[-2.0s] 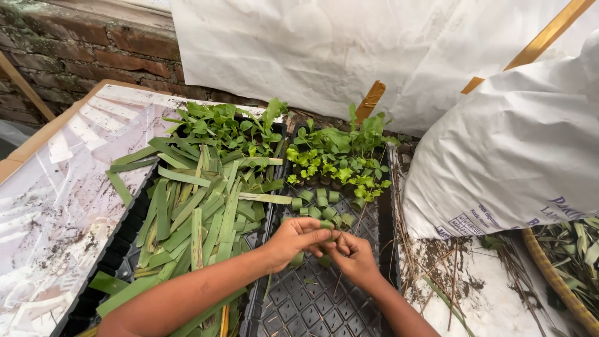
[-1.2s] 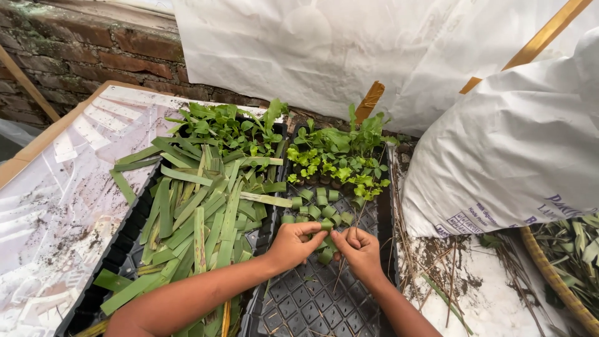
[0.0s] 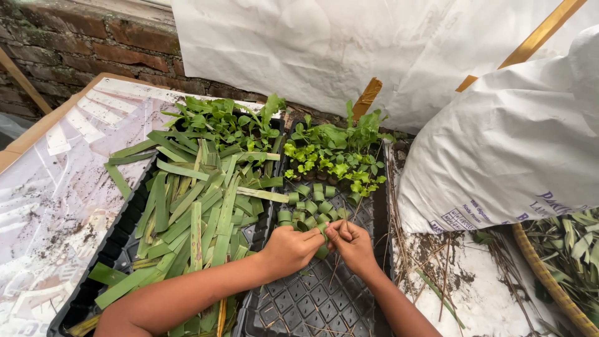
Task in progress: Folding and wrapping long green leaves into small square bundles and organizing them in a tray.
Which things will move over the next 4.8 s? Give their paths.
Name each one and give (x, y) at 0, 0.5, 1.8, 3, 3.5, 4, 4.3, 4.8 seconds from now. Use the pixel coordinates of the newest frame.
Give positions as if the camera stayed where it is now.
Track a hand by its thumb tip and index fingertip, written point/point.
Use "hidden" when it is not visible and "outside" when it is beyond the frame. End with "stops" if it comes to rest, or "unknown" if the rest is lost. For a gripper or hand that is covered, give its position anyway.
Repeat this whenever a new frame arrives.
small rolled green leaf: (323, 228) (342, 225) (327, 230) (323, 231) (324, 223) (323, 226) stops
left hand: (317, 238)/(315, 244) (317, 226)/(322, 220) (327, 239)/(331, 232) (320, 229)/(319, 222) (321, 233)/(323, 221) (323, 235)/(328, 228) (322, 236)/(329, 227) (319, 228)/(323, 224)
right hand: (328, 232)/(348, 242) (347, 216)/(362, 231) (333, 230)/(357, 243) (338, 228)/(332, 220) (328, 234)/(330, 227) (329, 232)/(331, 234) (326, 234)/(329, 235) (332, 226)/(337, 227)

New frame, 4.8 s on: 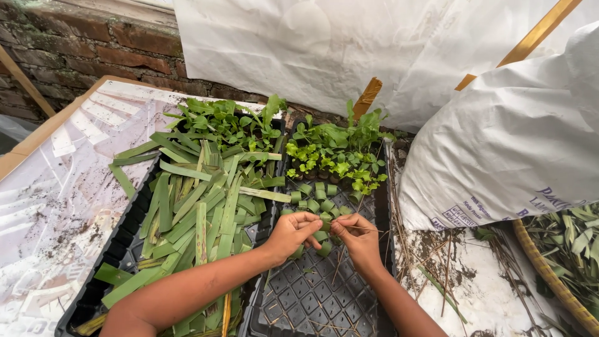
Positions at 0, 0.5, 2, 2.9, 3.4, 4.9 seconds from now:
thin wooden pin stick: (361, 228) (356, 224) (351, 231) (337, 230) (338, 221) hidden

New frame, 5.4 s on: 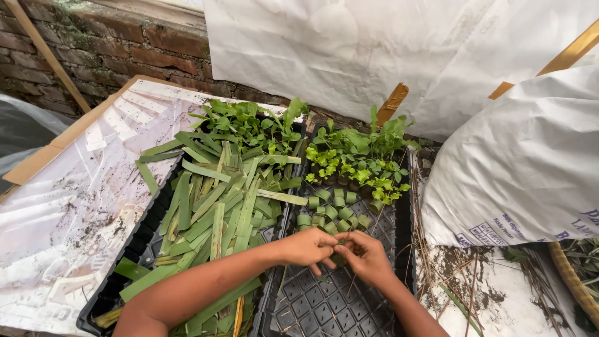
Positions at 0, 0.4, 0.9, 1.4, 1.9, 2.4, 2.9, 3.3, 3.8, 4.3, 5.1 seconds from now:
thin wooden pin stick: hidden hidden hidden hidden hidden hidden hidden (316, 293) (300, 275) (282, 256) hidden
olive green leaf strip: hidden hidden hidden hidden hidden hidden (315, 303) (316, 308) (273, 223) hidden hidden
bunch of cut green leaf strips: (218, 220) (218, 220) (218, 220) (218, 220) (218, 220) (214, 240) stops
dark brown leaf strip: hidden hidden hidden hidden hidden hidden hidden (218, 265) (218, 265) (208, 258) (203, 258)
left hand: (333, 253)/(341, 258) (327, 231)/(330, 225) (256, 223)/(252, 219) (268, 176)/(268, 176) (211, 186)/(226, 168) (219, 228)/(226, 200) (198, 208)/(195, 177) (220, 236)/(196, 203) (201, 209)/(187, 164) (203, 237)/(184, 208) (180, 199)/(196, 168)
right hand: (338, 250)/(333, 240) (345, 239)/(344, 236) (347, 239)/(344, 236) (353, 230)/(347, 228) (355, 232)/(346, 233) (353, 231)/(343, 233) (339, 245)/(332, 243) (317, 294)/(316, 293) (279, 229)/(280, 215) (279, 266)/(276, 241) (321, 240)/(317, 226)

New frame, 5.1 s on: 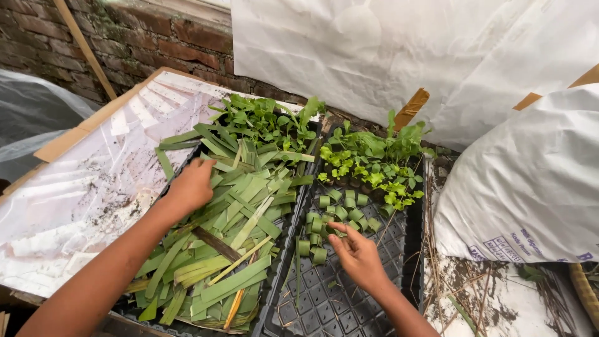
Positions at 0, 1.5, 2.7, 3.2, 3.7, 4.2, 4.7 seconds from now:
left hand: (198, 188)/(215, 159) (249, 198)/(246, 189) (212, 176)/(216, 160) (226, 215)/(228, 205) (229, 231)/(217, 211) (225, 198)/(223, 183) (230, 187)/(230, 172)
right hand: (332, 240)/(328, 225) (314, 226)/(309, 220) (262, 186)/(286, 169) (248, 206)/(247, 197) (260, 184)/(258, 167) (228, 209)/(236, 202) (222, 202)/(233, 205)

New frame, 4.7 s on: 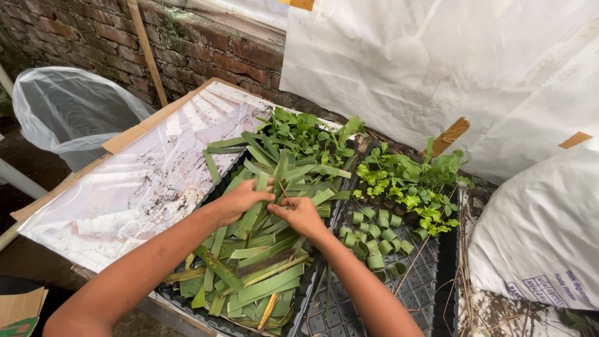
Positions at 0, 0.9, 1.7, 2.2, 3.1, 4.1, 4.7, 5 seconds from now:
bunch of cut green leaf strips: (256, 236) (257, 239) (260, 235) (258, 237) (268, 221) (268, 228) (267, 218) (267, 218)
left hand: (273, 193)/(273, 180) (279, 211)/(276, 161) (241, 220)/(245, 195) (258, 209)/(259, 217) (257, 209)/(256, 187) (280, 228)/(273, 186) (263, 198)/(294, 187) (297, 211)/(312, 213)
right hand: (267, 207)/(275, 211) (296, 210)/(291, 194) (281, 264)/(274, 245) (284, 232)/(285, 228) (294, 209)/(302, 219) (291, 212)/(294, 219) (301, 211)/(322, 176) (312, 205)/(319, 188)

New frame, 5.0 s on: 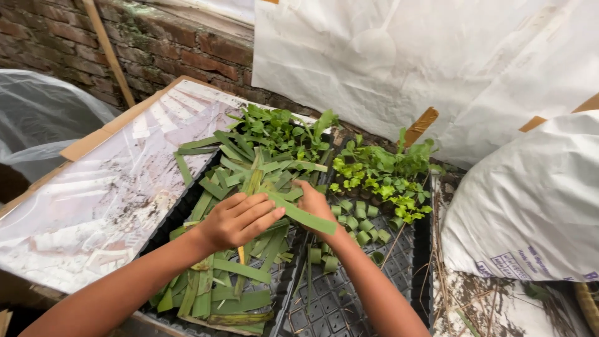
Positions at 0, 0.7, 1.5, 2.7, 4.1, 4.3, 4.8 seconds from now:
green leaf strip for rolling: (304, 215) (349, 199) (368, 219) (369, 231) (368, 235) (372, 235) (378, 227)
left hand: (271, 211)/(286, 211) (327, 217)/(325, 191) (370, 225)/(357, 184) (365, 235)/(376, 218) (370, 241)/(380, 243) (371, 244)/(384, 243) (368, 232)/(369, 222)
right hand: (290, 203)/(296, 185) (361, 212)/(366, 210) (365, 237)/(368, 252) (373, 234)/(373, 232) (368, 239)/(372, 243) (372, 238)/(375, 242) (378, 234)/(381, 237)

